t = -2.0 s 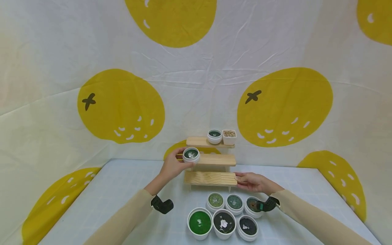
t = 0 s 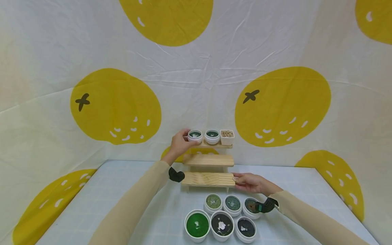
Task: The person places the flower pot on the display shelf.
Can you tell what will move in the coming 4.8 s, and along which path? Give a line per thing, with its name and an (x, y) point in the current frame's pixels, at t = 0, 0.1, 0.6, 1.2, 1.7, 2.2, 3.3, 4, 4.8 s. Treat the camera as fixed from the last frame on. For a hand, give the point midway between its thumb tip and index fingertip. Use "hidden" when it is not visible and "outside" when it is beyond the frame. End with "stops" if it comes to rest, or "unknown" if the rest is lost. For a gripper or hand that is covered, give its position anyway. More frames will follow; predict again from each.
left hand: (194, 137) (194, 137) (193, 136) (188, 141) (187, 158) (185, 179) (189, 216) (195, 225) (196, 227)

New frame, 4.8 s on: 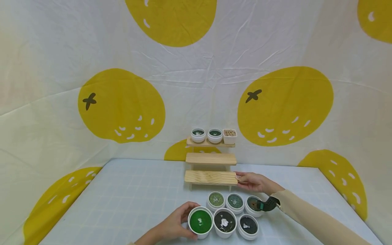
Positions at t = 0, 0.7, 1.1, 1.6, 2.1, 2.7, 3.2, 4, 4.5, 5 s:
large white pot with bright green filling: (200, 223) (197, 221) (197, 214) (200, 205) (205, 197) (213, 183) (218, 169) (227, 156) (229, 153) (230, 152)
left hand: (199, 224) (196, 222) (195, 215) (198, 206) (203, 197) (211, 184) (216, 169) (225, 155) (228, 153) (228, 153)

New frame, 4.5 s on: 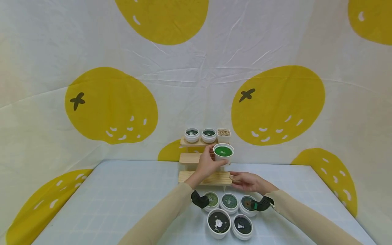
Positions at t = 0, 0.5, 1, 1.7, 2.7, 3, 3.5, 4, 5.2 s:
left hand: (222, 153) (223, 152) (223, 152) (218, 154) (211, 174) (212, 183) (215, 201) (215, 212) (216, 223)

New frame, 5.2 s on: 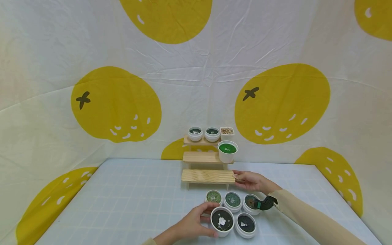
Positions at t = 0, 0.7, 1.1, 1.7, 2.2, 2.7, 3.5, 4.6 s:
large white pot with black filling: (222, 222) (223, 223) (223, 223) (222, 222) (217, 219) (212, 208) (202, 183) (207, 163)
left hand: (219, 221) (222, 225) (222, 225) (221, 224) (216, 221) (211, 210) (201, 185) (206, 164)

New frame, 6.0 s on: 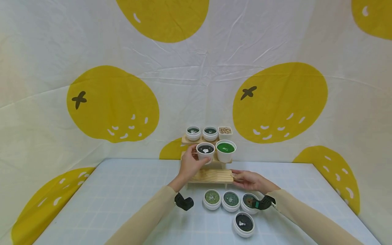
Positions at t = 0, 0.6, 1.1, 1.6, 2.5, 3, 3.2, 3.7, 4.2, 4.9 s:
left hand: (204, 152) (203, 152) (202, 152) (200, 154) (198, 171) (204, 184) (205, 188) (208, 195) (210, 198) (210, 200)

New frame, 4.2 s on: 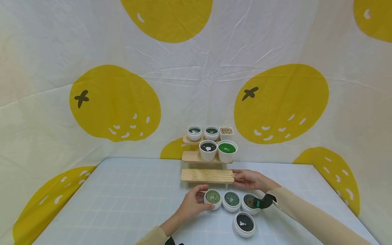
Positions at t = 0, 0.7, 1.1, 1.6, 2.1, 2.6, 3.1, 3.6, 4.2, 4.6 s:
small round white pot with olive green filling: (213, 199) (213, 199) (213, 199) (213, 199) (213, 199) (212, 199) (212, 199) (211, 198) (207, 197) (203, 193)
left hand: (211, 198) (212, 200) (212, 201) (213, 201) (212, 201) (212, 201) (211, 201) (210, 200) (207, 199) (203, 196)

